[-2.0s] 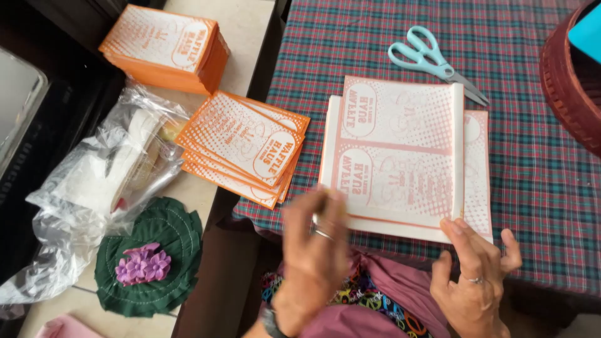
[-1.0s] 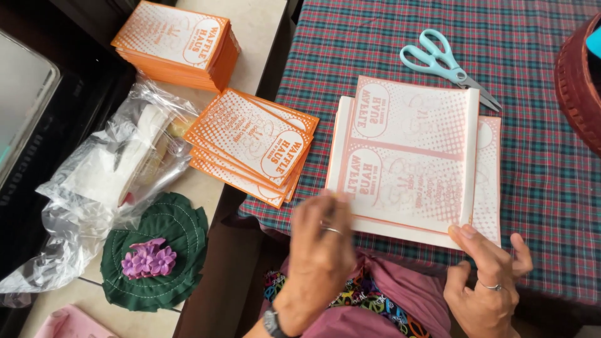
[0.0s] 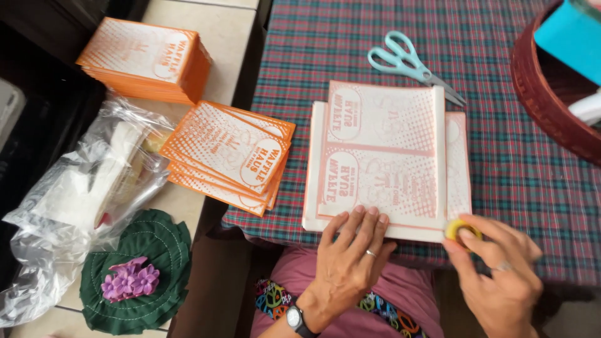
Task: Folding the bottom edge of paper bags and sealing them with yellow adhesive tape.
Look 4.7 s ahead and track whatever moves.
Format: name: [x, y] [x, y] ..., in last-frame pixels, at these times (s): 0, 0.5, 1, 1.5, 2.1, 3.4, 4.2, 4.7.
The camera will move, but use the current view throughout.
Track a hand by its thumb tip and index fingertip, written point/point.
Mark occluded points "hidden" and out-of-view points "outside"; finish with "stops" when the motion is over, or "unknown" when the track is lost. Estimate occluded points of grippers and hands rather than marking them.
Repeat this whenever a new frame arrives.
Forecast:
orange Waffle Haus paper bag sheet: [383, 154] [380, 155] [376, 173] [376, 254] [356, 289] [370, 286] [377, 288] [319, 279]
small yellow tape roll: [462, 232] [460, 227] [518, 224] stops
left hand: [396, 242]/[386, 218] [393, 241]/[386, 217] [428, 248]/[426, 243] [439, 332]/outside [399, 276]/[397, 243] [368, 264]/[368, 257] [376, 270]/[375, 269] [402, 292]/[404, 263]
right hand: [448, 235]/[461, 238] [444, 229]/[458, 225] [504, 222]/[515, 221] [465, 253]/[444, 246] [412, 288]/[410, 268] [418, 306]/[417, 298] [417, 298]/[415, 278] [411, 303]/[409, 294]

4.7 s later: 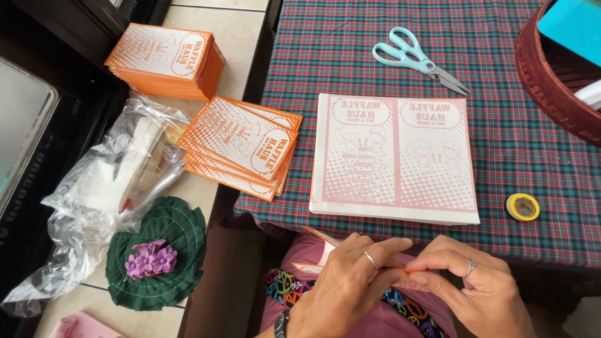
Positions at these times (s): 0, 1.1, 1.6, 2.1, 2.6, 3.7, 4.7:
orange Waffle Haus paper bag sheet: [324, 255] [388, 166] [389, 164] [388, 165] [389, 164] [386, 163] [384, 164]
left hand: [404, 268]/[405, 239] [347, 189]/[346, 186] [341, 197]/[350, 183] [345, 193]/[356, 186] [352, 195]/[363, 189] [422, 241]/[422, 187] [411, 239]/[421, 189]
right hand: [412, 277]/[410, 268] [445, 203]/[441, 203] [441, 205]/[439, 197] [442, 209]/[433, 199] [453, 201]/[438, 191] [441, 201]/[430, 197] [450, 198]/[438, 192]

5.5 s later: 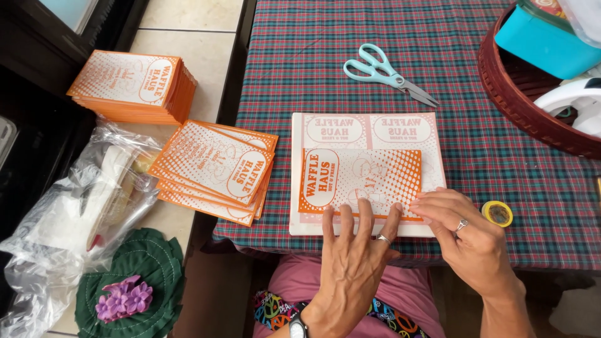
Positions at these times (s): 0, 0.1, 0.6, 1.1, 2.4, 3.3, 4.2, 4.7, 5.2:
small yellow tape roll: [497, 214] [497, 214] [497, 214] [497, 214] [414, 133] [345, 147] [341, 152] [336, 158] [405, 174]
left hand: [397, 252]/[397, 207] [397, 252]/[398, 205] [397, 252]/[398, 204] [379, 241]/[415, 208] [374, 243]/[411, 211] [376, 239]/[409, 210] [385, 236]/[411, 207] [377, 238]/[412, 204] [378, 239]/[413, 206]
right hand: [426, 214]/[412, 210] [425, 215]/[413, 211] [424, 213]/[413, 208] [449, 212]/[440, 191] [400, 141]/[408, 126] [347, 163]/[341, 148] [343, 170]/[338, 156] [332, 169]/[330, 159] [394, 193]/[398, 171]

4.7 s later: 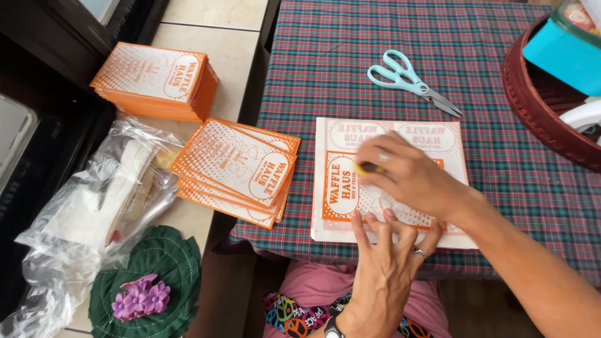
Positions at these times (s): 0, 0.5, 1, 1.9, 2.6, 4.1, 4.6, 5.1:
orange Waffle Haus paper bag sheet: [383, 192] [386, 190] [386, 194] [306, 148] [237, 164] stops
small yellow tape roll: [368, 168] [439, 188] [454, 160] [516, 180] stops
orange Waffle Haus paper bag sheet: [390, 131] [390, 131] [390, 131] [390, 131] [390, 131] [404, 176] stops
left hand: [403, 250]/[441, 218] [403, 251]/[442, 220] [398, 255]/[441, 225] [262, 204]/[190, 177] [252, 190]/[235, 179] [342, 237]/[333, 225] [346, 238]/[335, 223] [386, 239]/[376, 228]
right hand: [360, 178]/[359, 168] [422, 205]/[428, 184] [435, 169]/[444, 154] [503, 180]/[514, 168] [506, 189]/[523, 176] [462, 245]/[466, 225] [465, 240]/[466, 225] [467, 241]/[465, 226]

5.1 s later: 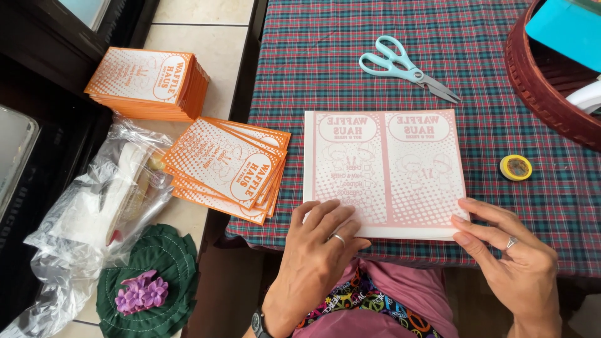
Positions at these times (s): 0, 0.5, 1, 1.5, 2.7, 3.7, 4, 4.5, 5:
left hand: [368, 236]/[358, 225] [368, 232]/[358, 225] [370, 234]/[362, 228] [369, 233]/[361, 226] [367, 224]/[358, 225] [370, 226]/[360, 226] [376, 237]/[359, 225] [373, 227]/[357, 224] [350, 218]/[359, 220]
right hand: [457, 236]/[455, 220] [458, 233]/[455, 221] [458, 234]/[456, 220] [459, 234]/[455, 220] [457, 232]/[456, 221] [400, 231]/[399, 223] [400, 229]/[400, 222] [398, 227]/[401, 224] [382, 226]/[383, 224]

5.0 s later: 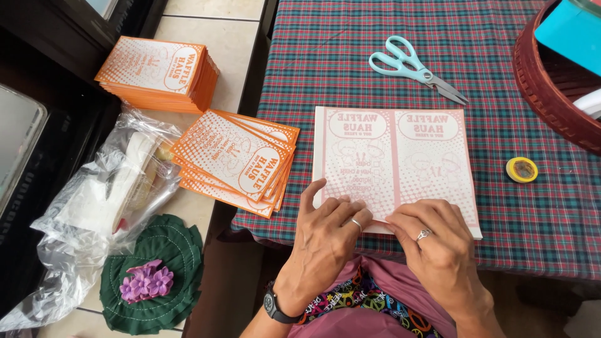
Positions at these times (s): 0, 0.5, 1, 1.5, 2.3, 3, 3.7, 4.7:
left hand: [357, 212]/[366, 215] [322, 221]/[323, 204] [322, 222]/[320, 219] [324, 217]/[322, 214] [324, 209]/[317, 214] [324, 208]/[315, 215] [325, 209]/[316, 217] [342, 247]/[345, 223]

